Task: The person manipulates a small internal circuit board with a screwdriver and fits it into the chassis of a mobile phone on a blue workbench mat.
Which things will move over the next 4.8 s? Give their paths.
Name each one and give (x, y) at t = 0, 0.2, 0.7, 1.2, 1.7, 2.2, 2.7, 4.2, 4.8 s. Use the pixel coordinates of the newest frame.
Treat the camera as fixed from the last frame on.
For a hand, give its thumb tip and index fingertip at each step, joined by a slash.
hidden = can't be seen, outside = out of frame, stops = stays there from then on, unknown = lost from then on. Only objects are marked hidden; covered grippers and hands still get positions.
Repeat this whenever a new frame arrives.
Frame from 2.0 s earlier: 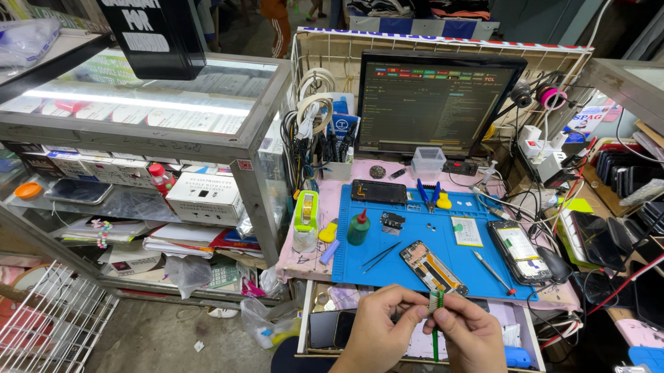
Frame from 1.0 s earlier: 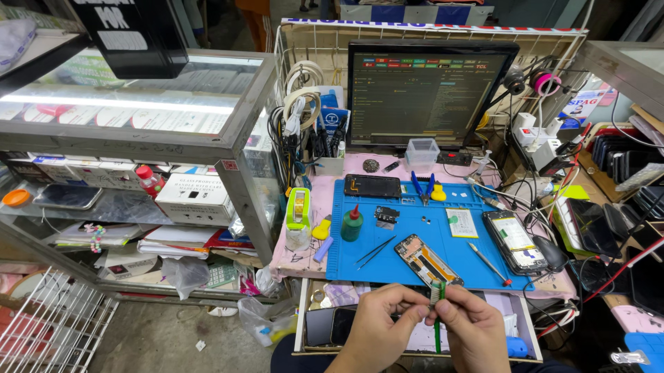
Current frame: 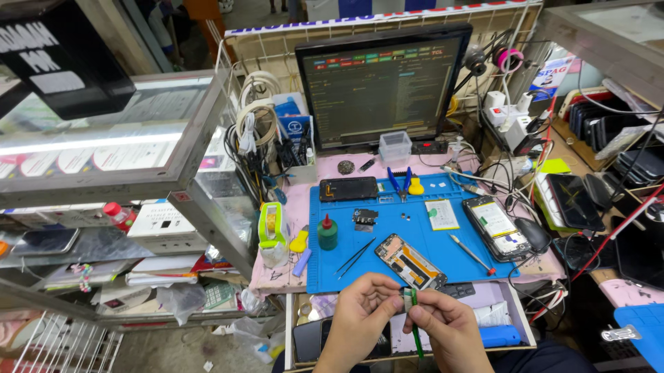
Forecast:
green toothbrush: (415, 322) (414, 323) (418, 323) (414, 324) (407, 329) (406, 324) (432, 313) (449, 256) (449, 256)
small black phone module: (404, 295) (403, 295) hidden hidden hidden hidden hidden (376, 257) (377, 253)
left hand: (398, 299)/(398, 291) (399, 299)/(397, 293) (403, 293)/(397, 266) (401, 305)/(389, 272) (383, 313)/(368, 284) (374, 315)/(361, 284) (361, 313)/(366, 294) (371, 257)/(374, 252) (376, 255)/(372, 249)
right hand: (417, 311)/(411, 297) (415, 314)/(410, 298) (418, 312)/(412, 298) (414, 314)/(411, 296) (404, 321)/(400, 302) (408, 317)/(403, 300) (433, 302)/(429, 286) (430, 287)/(429, 271) (448, 361)/(443, 351)

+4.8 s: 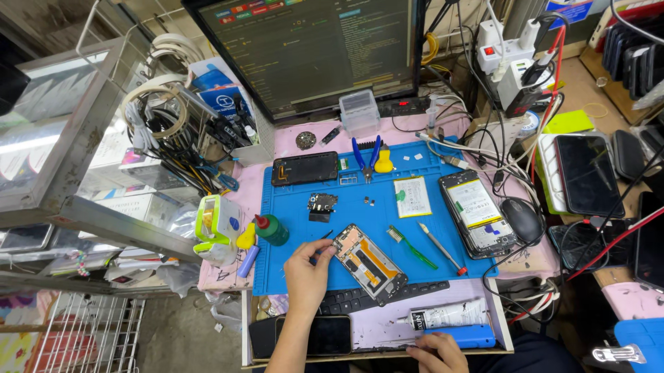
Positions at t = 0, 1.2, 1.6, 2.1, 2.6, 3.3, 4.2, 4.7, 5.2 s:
left hand: (333, 248)/(330, 240) (334, 252)/(336, 245) (337, 253)/(336, 249) (338, 256)/(339, 246) (348, 259)/(343, 248) (342, 257)/(344, 247) (343, 256)/(342, 247) (343, 253)/(337, 247) (335, 248)/(331, 246)

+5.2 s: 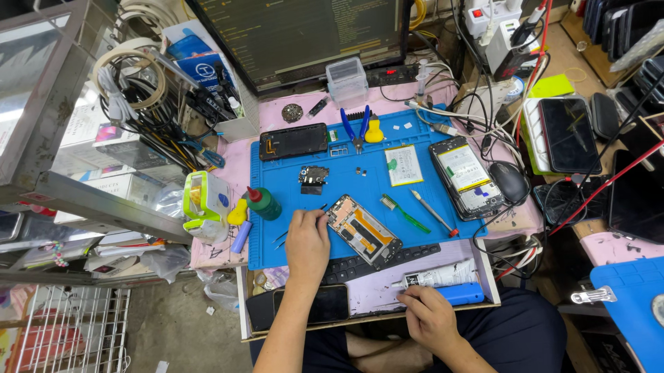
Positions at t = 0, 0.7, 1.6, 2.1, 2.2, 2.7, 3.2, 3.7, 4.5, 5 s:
open phone chassis with orange flex cables: (364, 231) (366, 231) (373, 236) (379, 241) (384, 247) (405, 321) (402, 320) (402, 323) (412, 333) (386, 290)
left hand: (325, 216)/(321, 215) (328, 218)/(324, 215) (335, 222)/(335, 216) (340, 224)/(329, 200) (347, 235)/(339, 204) (377, 290)/(382, 260) (379, 281)/(384, 270) (381, 285)/(388, 275) (392, 310)/(397, 277) (356, 262)/(360, 240)
right hand: (409, 304)/(401, 296) (410, 305)/(401, 298) (388, 258)/(377, 259) (392, 278)/(380, 276) (396, 287)/(383, 286) (413, 275)/(399, 255) (400, 282)/(395, 272) (396, 290)/(401, 282) (401, 298)/(406, 289) (407, 263)/(399, 244)

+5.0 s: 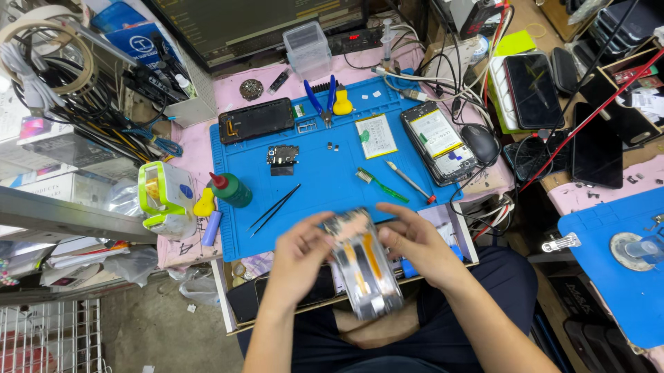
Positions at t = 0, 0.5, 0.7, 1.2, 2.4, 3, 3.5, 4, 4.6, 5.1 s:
green toothbrush: (383, 186) (383, 186) (383, 186) (385, 186) (378, 241) (376, 253) (396, 252) (380, 269) (377, 258) (396, 255)
open phone chassis with orange flex cables: (364, 264) (343, 212) stops
tiny camera module: (329, 145) (329, 145) (329, 145) hidden (361, 240) (361, 245) (357, 245) (356, 252) (363, 257) (355, 243)
left hand: (332, 239)/(334, 216) (313, 193)/(303, 180) (317, 160)/(320, 147) (331, 146)/(329, 140) (356, 242)/(353, 235) (352, 246)/(350, 241) (349, 247)/(344, 239) (350, 251)/(346, 247) (352, 260)/(351, 258) (350, 248)/(350, 233)
right hand: (383, 234)/(375, 216) (401, 259)/(392, 259) (393, 263)/(384, 258) (396, 200)/(398, 185) (383, 250)/(380, 248) (382, 260)/(382, 257) (404, 255)/(397, 253) (386, 269)/(385, 269) (386, 259)/(384, 256) (403, 254)/(399, 254)

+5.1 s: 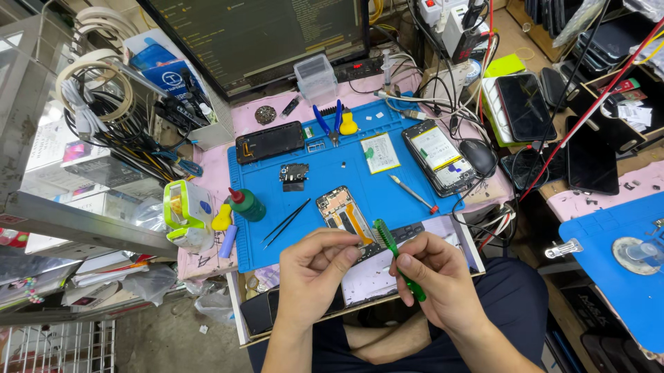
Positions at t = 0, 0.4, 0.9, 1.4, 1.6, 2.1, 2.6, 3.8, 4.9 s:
green toothbrush: (399, 259) (392, 264) (384, 270) (381, 269) (382, 263) (383, 274) (403, 264) (393, 206) (393, 202)
tiny camera module: (360, 246) (350, 241) (353, 246) (355, 250) (371, 263) (355, 255) (365, 264) (311, 222) (327, 191)
left hand: (356, 252)/(356, 237) (343, 245)/(338, 236) (347, 251)/(346, 241) (350, 258)/(351, 245) (362, 266)/(362, 253) (353, 261)/(355, 248) (360, 268)/(356, 252) (310, 228)/(300, 207) (325, 192)/(327, 189)
right hand: (406, 257)/(402, 258) (397, 261)/(395, 260) (391, 272)/(389, 268) (390, 274)/(389, 271) (390, 272)/(390, 269) (387, 280)/(387, 277) (411, 268)/(411, 264) (394, 215)/(397, 199) (390, 213)/(391, 207)

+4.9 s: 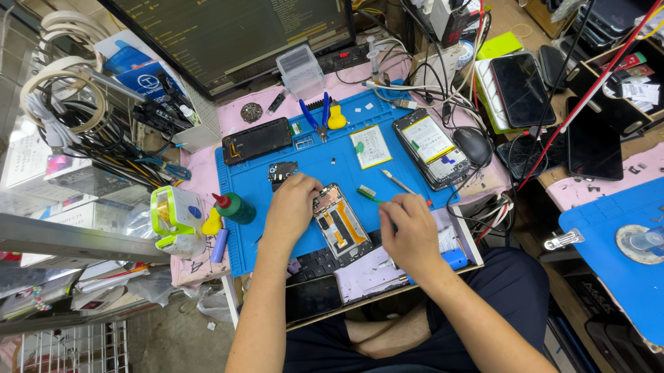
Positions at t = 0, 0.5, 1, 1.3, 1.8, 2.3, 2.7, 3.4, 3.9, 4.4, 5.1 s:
open phone chassis with orange flex cables: (341, 225) (340, 223) (341, 223) (341, 223) (344, 232) (347, 240) (348, 242) (344, 248) (350, 230) (353, 220) (346, 213)
left hand: (316, 192)/(318, 189) (313, 198)/(320, 194) (316, 188)/(317, 185) (319, 191)/(318, 189) (312, 194)/(323, 193) (318, 201)/(322, 200) (318, 201)/(322, 197) (323, 210)/(325, 204) (334, 157)/(330, 149) (334, 155)/(327, 157) (321, 150)/(317, 150)
right hand: (382, 212)/(382, 206) (365, 246)/(361, 244) (360, 245)/(354, 248) (359, 247)/(352, 247) (368, 263)/(360, 259) (370, 272)/(360, 264) (372, 275)/(361, 268) (369, 280)/(360, 274) (369, 257)/(361, 256) (368, 245)/(361, 245) (363, 239)/(360, 246)

